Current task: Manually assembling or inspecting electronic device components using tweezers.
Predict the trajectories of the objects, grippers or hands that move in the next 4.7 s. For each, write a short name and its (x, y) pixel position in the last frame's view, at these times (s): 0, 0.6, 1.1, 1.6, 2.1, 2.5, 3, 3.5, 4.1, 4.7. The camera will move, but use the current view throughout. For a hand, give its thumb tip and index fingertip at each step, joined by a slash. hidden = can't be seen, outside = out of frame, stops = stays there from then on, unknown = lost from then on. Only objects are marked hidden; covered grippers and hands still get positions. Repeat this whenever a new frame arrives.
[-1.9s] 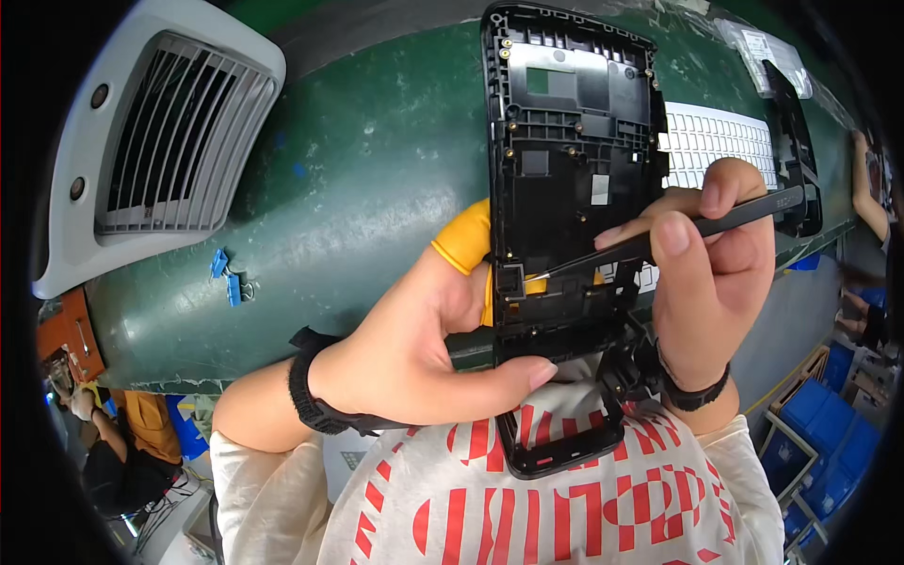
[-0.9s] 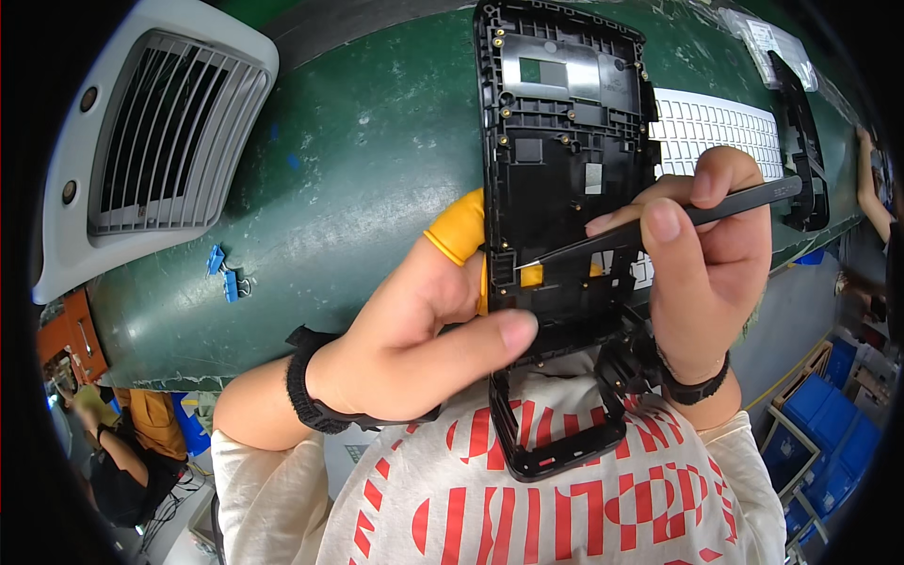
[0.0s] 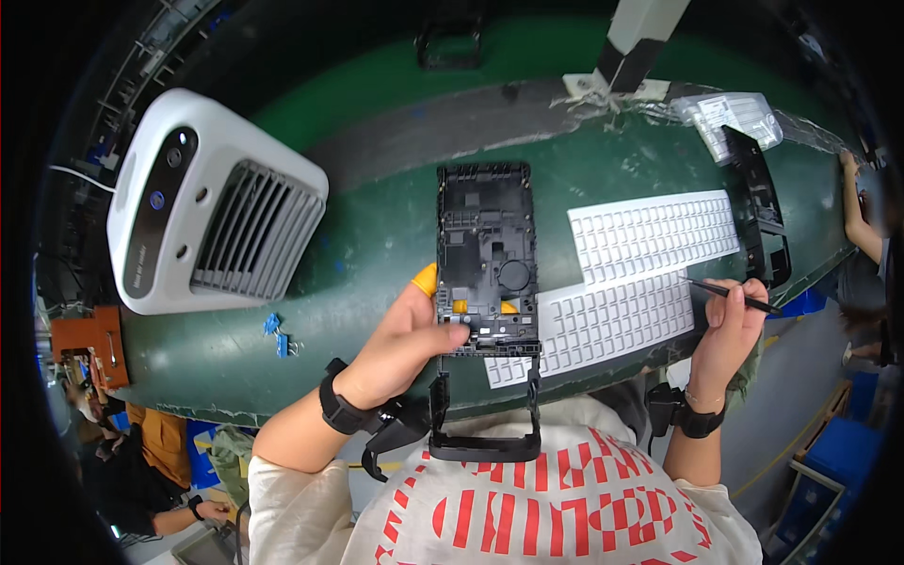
black tweezers: (732, 294) (716, 303) (717, 302) (630, 329) (586, 312) (582, 310) (662, 295) (564, 307) stops
black plastic device housing: (486, 304) outside hidden hidden hidden hidden hidden hidden hidden hidden
black plastic device housing: (452, 31) (452, 31) (378, 11) (423, 245) (441, 246) (447, 235) (468, 269) (539, 323) stops
left hand: (469, 329)/(479, 256) (447, 3)/outside outside (343, 317)/(453, 261) (348, 304)/(455, 249) (332, 303)/(467, 260) (431, 309)/(448, 262) (485, 402)/(499, 305) (487, 407)/(501, 310) unknown
right hand: (737, 287)/(744, 283) (711, 299)/(727, 290) (715, 297)/(727, 293) (608, 334)/(629, 314) (558, 317)/(574, 304) (563, 309)/(583, 290) (670, 276)/(687, 267) (559, 294)/(581, 271) (553, 301)/(578, 279) (553, 301)/(578, 282)

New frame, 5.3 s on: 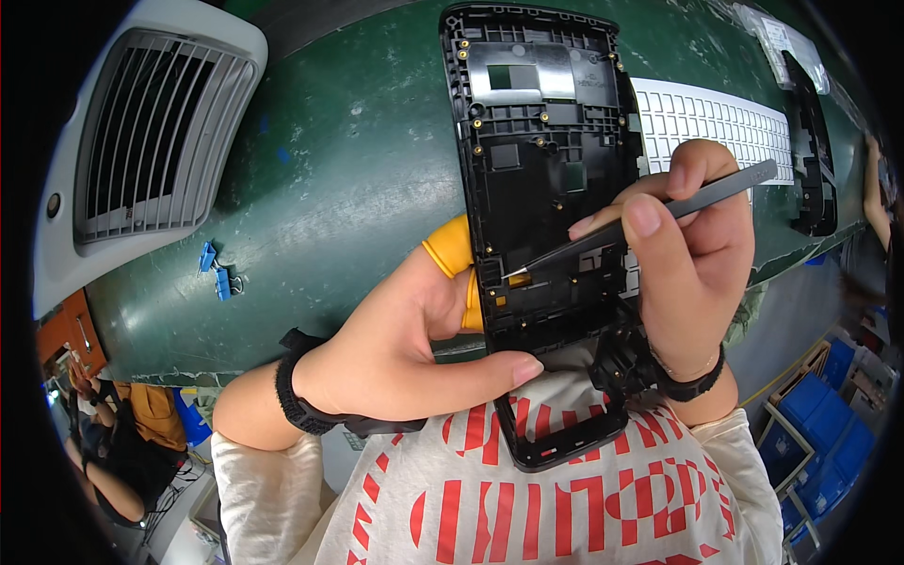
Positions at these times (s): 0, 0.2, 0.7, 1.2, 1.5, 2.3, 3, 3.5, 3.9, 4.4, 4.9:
black tweezers: (647, 220) (645, 218) (652, 207) (643, 202) (644, 203) (637, 204) (640, 207) (677, 194) (770, 228) (770, 243) (852, 258)
black plastic device housing: (545, 229) (546, 229) (552, 242) (556, 255) (559, 261) (554, 262) (550, 266) (542, 251) (522, 235) outside hidden
right hand: (642, 199)/(670, 176) (653, 193)/(673, 170) (642, 194)/(666, 163) (632, 191)/(655, 155) (634, 185)/(656, 155) (626, 185)/(651, 155) (617, 203)/(648, 167) (740, 187)/(732, 141) (773, 219)/(779, 210) (765, 239)/(778, 234) (861, 257)/(857, 249)

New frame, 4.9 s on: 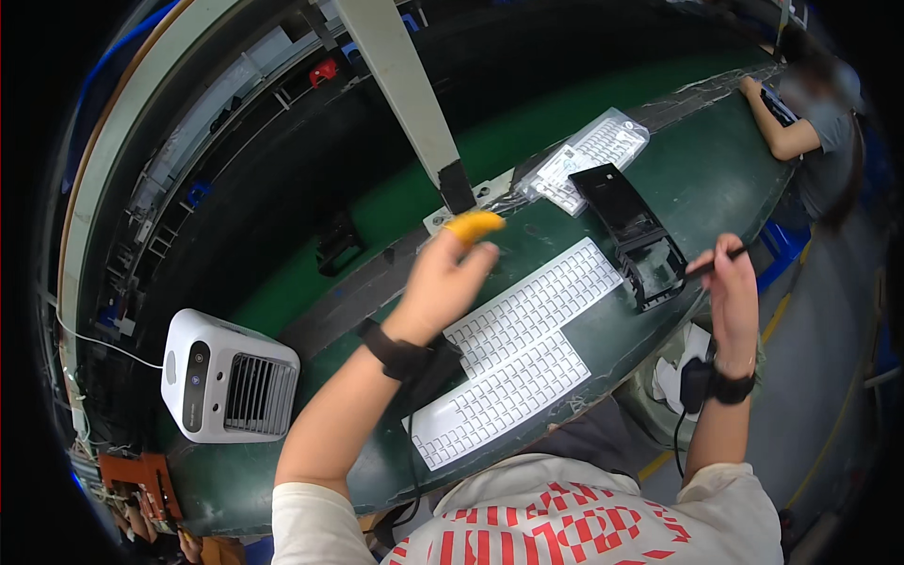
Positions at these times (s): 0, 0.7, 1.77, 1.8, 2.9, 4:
black tweezers: (715, 263) (656, 201) (501, 355) (501, 354) (473, 390) (427, 411)
black plastic device housing: (629, 233) (591, 224) (381, 390) (382, 390) (403, 414) (410, 417)
left hand: (492, 254)/(495, 226) (619, 271)/(558, 222) (340, 413)/(393, 388) (341, 414)/(391, 390) (369, 435)/(390, 394) (416, 487)/(400, 404)
right hand: (720, 251)/(718, 247) (674, 184)/(659, 188) (488, 360)/(497, 349) (488, 360)/(497, 349) (462, 374)/(479, 352) (416, 398)/(434, 381)

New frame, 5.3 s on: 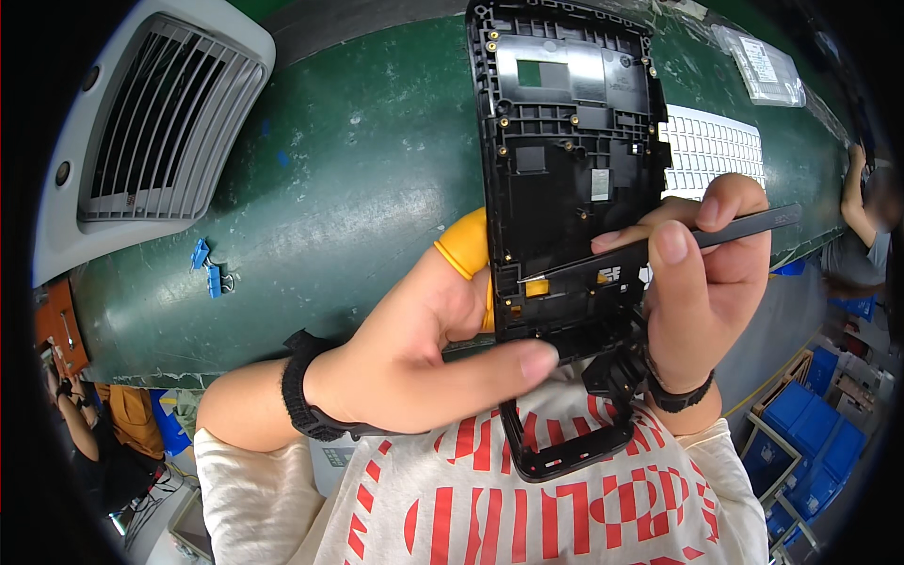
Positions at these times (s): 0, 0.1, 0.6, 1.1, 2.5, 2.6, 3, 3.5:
black tweezers: (664, 246) (664, 246) (718, 212) (638, 3) (619, 8) stops
black plastic device housing: (572, 233) (569, 233) (557, 237) (525, 181) outside stops
left hand: (544, 354)/(552, 199) (539, 305)/(553, 197) (502, 250)/(528, 191) (462, 265)/(487, 144) outside/(569, 9) stops
right hand: (673, 217)/(705, 201) (671, 218)/(700, 201) (777, 205)/(759, 160) outside/(638, 7) outside/(626, 8) stops

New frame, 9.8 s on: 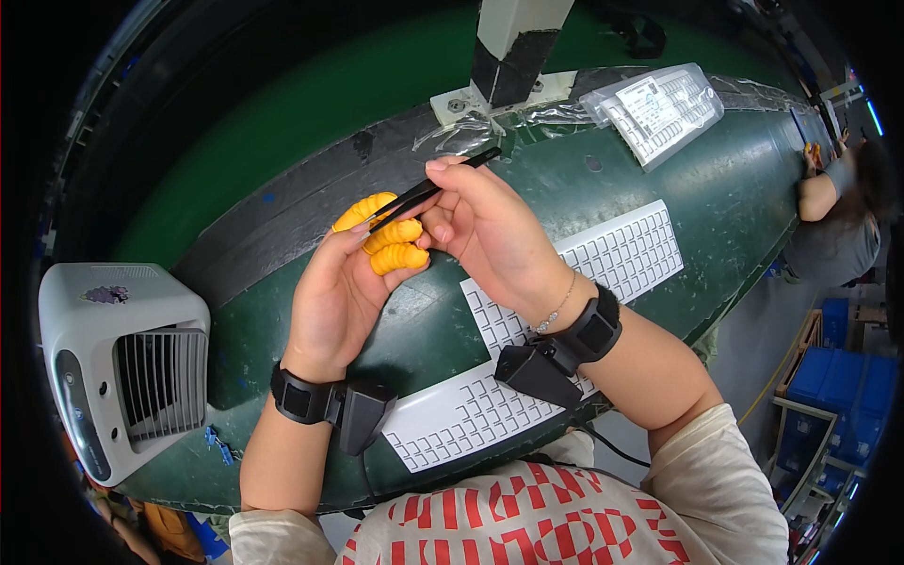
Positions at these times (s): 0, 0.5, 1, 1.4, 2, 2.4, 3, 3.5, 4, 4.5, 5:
black tweezers: (429, 188) (429, 188) (429, 190) (429, 188) (441, 195) (465, 158) (464, 168) (460, 37) (601, 143) (619, 143) (631, 170)
black plastic device housing: (637, 32) (637, 32) (637, 32) (637, 32) (637, 32) (637, 32) (637, 32) (637, 32) (637, 32) (637, 32) (334, 12)
white sheet of black adhesive strips: (582, 268) (582, 268) (582, 268) (582, 268) (582, 268) (582, 268) (582, 268) (582, 268) (537, 236) stops
left hand: (357, 222)/(395, 196) (357, 222)/(395, 196) (357, 224)/(394, 197) (358, 220)/(396, 196) (389, 218)/(418, 197) (399, 185)/(429, 171) (421, 195)/(446, 178) (523, 362)/(537, 377) (353, 371)/(398, 377) (340, 52)/(319, 44) (336, 58)/(285, 68)
right hand: (443, 162)/(442, 186) (442, 162)/(441, 187) (443, 164)/(440, 188) (441, 161)/(440, 179) (464, 163)/(449, 171) (483, 135)/(462, 146) (489, 141)/(470, 155) (503, 5)/(473, 16) (628, 124)/(620, 133) (637, 134)/(631, 141) (643, 152)/(634, 161)

